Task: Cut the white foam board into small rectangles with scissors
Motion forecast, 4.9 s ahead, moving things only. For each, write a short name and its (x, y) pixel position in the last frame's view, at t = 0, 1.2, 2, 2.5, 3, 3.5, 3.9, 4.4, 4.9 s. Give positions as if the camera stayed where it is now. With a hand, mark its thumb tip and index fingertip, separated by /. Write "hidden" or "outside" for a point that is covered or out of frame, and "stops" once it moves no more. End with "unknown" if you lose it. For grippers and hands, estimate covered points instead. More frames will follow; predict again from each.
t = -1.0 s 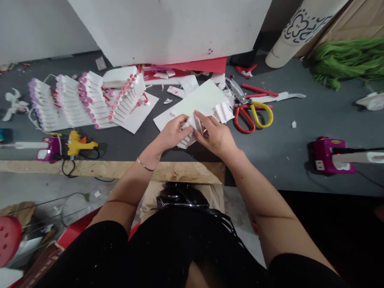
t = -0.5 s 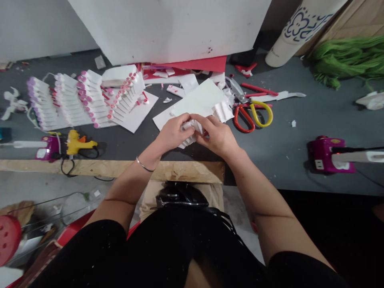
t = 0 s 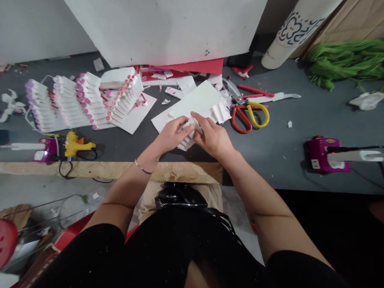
stack of small white foam rectangles: (189, 133) (183, 141) (184, 140) (185, 134) (188, 133) (187, 128) (186, 118) (185, 115) (180, 117)
single small white foam rectangle: hidden hidden hidden hidden hidden (196, 118) (197, 113) (198, 109) (192, 109)
left hand: (192, 127)/(188, 130) (181, 134)/(184, 137) (181, 133)/(185, 137) (190, 130)/(188, 132) (189, 127)/(191, 128) (196, 130)/(190, 125) (195, 125)/(186, 122) (194, 120)/(190, 118) (190, 119)/(186, 118)
right hand: (197, 131)/(188, 115) (185, 141)/(181, 127) (184, 142)/(182, 128) (190, 136)/(186, 120) (194, 130)/(190, 116) (195, 125)/(192, 110) (193, 126)/(192, 104) (194, 122)/(190, 106) (186, 125)/(187, 110)

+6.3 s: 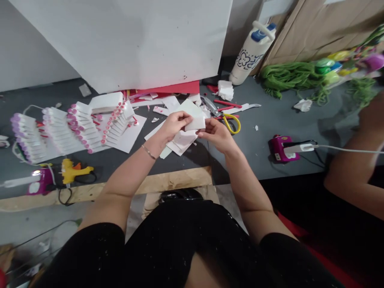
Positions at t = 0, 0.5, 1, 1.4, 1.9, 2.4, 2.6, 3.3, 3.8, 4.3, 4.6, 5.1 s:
single small white foam rectangle: (196, 122) (190, 130) (191, 130) (187, 134) (180, 137) (166, 129) (167, 130) (151, 132) hidden hidden hidden (114, 142)
small cluster of white foam pieces: (203, 125) (203, 125) (203, 125) (203, 125) (203, 125) (201, 121) (213, 105) (221, 107) stops
large white foam board with a notched corner: (187, 112) (187, 112) (187, 112) (187, 112) (187, 112) (187, 112) (187, 112) (183, 126) (234, 98) (216, 127) (181, 159) (227, 84)
stack of white rectangular sheets: (171, 144) (171, 144) (171, 144) (171, 144) (171, 144) (171, 144) (171, 144) (171, 144) (179, 132) (170, 132) (170, 127) (128, 125)
left hand: (196, 121)/(191, 123) (190, 128)/(193, 121) (190, 135)/(196, 123) (188, 128)/(194, 123) (178, 128)/(185, 126) (171, 132)/(167, 129) (169, 133)/(167, 126) (156, 131)/(150, 128) (184, 150)/(175, 131) (160, 141)/(155, 129) (158, 142)/(152, 129) (122, 145)/(116, 140)
right hand: (194, 135)/(199, 126) (186, 131)/(192, 130) (189, 136)/(193, 134) (190, 129)/(193, 128) (200, 116)/(202, 120) (199, 127)/(198, 117) (209, 112)/(210, 98) (191, 144)/(186, 132) (262, 110)/(252, 113) (237, 129)/(233, 129) (203, 143)/(202, 143) (221, 117)/(221, 119)

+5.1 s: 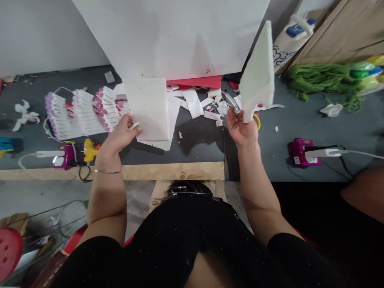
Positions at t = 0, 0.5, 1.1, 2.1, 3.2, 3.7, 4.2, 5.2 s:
single small white foam rectangle: (134, 126) (148, 141) (146, 161) (158, 134) (162, 109) (151, 121) (137, 132) (191, 124)
large white foam board with a notched corner: (258, 74) (227, 72) (180, 101) (203, 122) hidden (213, 121) (213, 123) (207, 109)
stack of white rectangular sheets: (149, 110) (168, 140) (162, 151) stops
row of white foam pieces with red and pink ends: (139, 110) (139, 110) (139, 110) (140, 118) (134, 109) (131, 107) stops
white rectangular foam sheet: (149, 120) (149, 120) (149, 120) (148, 129) (144, 118) (142, 111) (142, 115) (142, 115)
left hand: (141, 129)/(136, 123) (153, 146)/(150, 141) (150, 161)/(149, 163) (155, 130)/(163, 128) (160, 111)/(160, 110) (149, 123)/(146, 124) (137, 134)/(134, 134) (192, 120)/(185, 127)
right hand: (240, 113)/(242, 114) (216, 104)/(217, 109) (202, 118)/(198, 118) (225, 120)/(226, 121) unknown

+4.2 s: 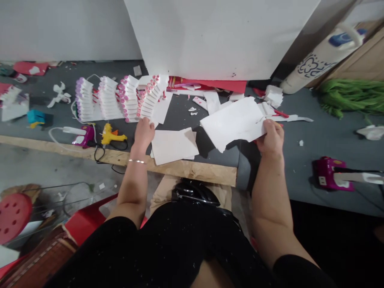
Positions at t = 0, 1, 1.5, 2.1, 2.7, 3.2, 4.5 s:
single small white foam rectangle: (154, 122) (209, 121) (203, 118) (205, 118) (203, 118) stops
large white foam board with a notched corner: (234, 122) (232, 104) (232, 93) (237, 92) (223, 89) (217, 95) (211, 98)
left hand: (153, 125)/(150, 124) (212, 117)/(202, 125) (207, 114)/(200, 118) (205, 119)/(199, 121) (204, 114)/(202, 117) (202, 114)/(202, 113) (200, 114)/(201, 114)
right hand: (263, 121)/(264, 127) (225, 124)/(220, 125) (235, 125)/(222, 124) (220, 120)/(219, 123) (203, 135)/(207, 135) (201, 136)/(203, 141) (213, 130)/(210, 135)

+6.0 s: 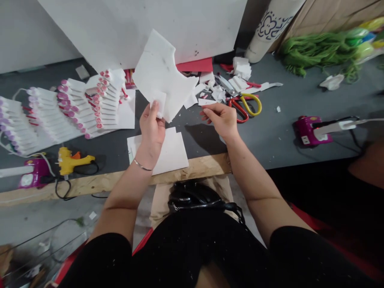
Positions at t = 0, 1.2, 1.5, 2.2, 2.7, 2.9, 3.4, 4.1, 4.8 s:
single small white foam rectangle: (158, 104) (179, 100) (179, 101) (179, 97) (198, 110) (196, 111) (181, 115) (184, 110) (191, 112)
large white foam board with a notched corner: (160, 76) (182, 71) (188, 73) (213, 66) (218, 68) (219, 65) (199, 91) (202, 70) (207, 73)
left hand: (156, 100)/(155, 97) (177, 99)/(176, 100) (177, 97)/(178, 101) (181, 101)/(180, 104) (191, 111)/(195, 110) (194, 111)/(191, 106) (182, 100)/(180, 105) (180, 98)/(180, 105) (187, 105)/(183, 106)
right hand: (202, 107)/(199, 110) (204, 108)/(201, 109) (202, 110)/(201, 115) (203, 106)/(204, 110) (201, 108)/(199, 104) (196, 112)/(197, 104) (201, 104)/(202, 116) (191, 115)/(195, 121) (188, 120)/(191, 121)

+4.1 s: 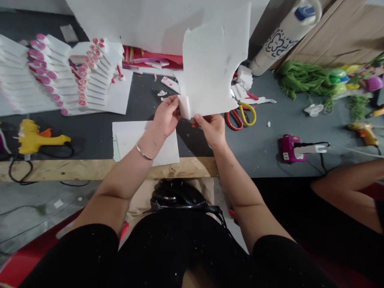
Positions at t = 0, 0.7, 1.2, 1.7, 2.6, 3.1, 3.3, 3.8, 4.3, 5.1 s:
single small white foam rectangle: (184, 106) (190, 110) (178, 95) (186, 104) (183, 103) (184, 103) (184, 102) (193, 102) (195, 106) (198, 107)
large white foam board with a notched corner: (211, 68) (215, 73) (221, 58) (198, 68) (193, 68) (196, 59) (197, 61) (211, 58) (203, 61) (197, 63)
left hand: (182, 93)/(180, 100) (188, 102)/(183, 102) (183, 95)/(183, 95) (191, 105)/(176, 86) (186, 98)/(189, 98) (190, 103)/(184, 101) (189, 103)/(182, 100) (193, 104)/(180, 107) (191, 109)/(191, 97) (198, 118)/(193, 99)
right hand: (191, 113)/(193, 120) (187, 117)/(189, 119) (196, 109)/(194, 116) (191, 113)/(193, 119) (192, 112)/(190, 120) (193, 109)/(195, 116) (192, 111)/(191, 116) (199, 106)/(193, 118) (196, 105)/(197, 116) (203, 110)/(196, 114)

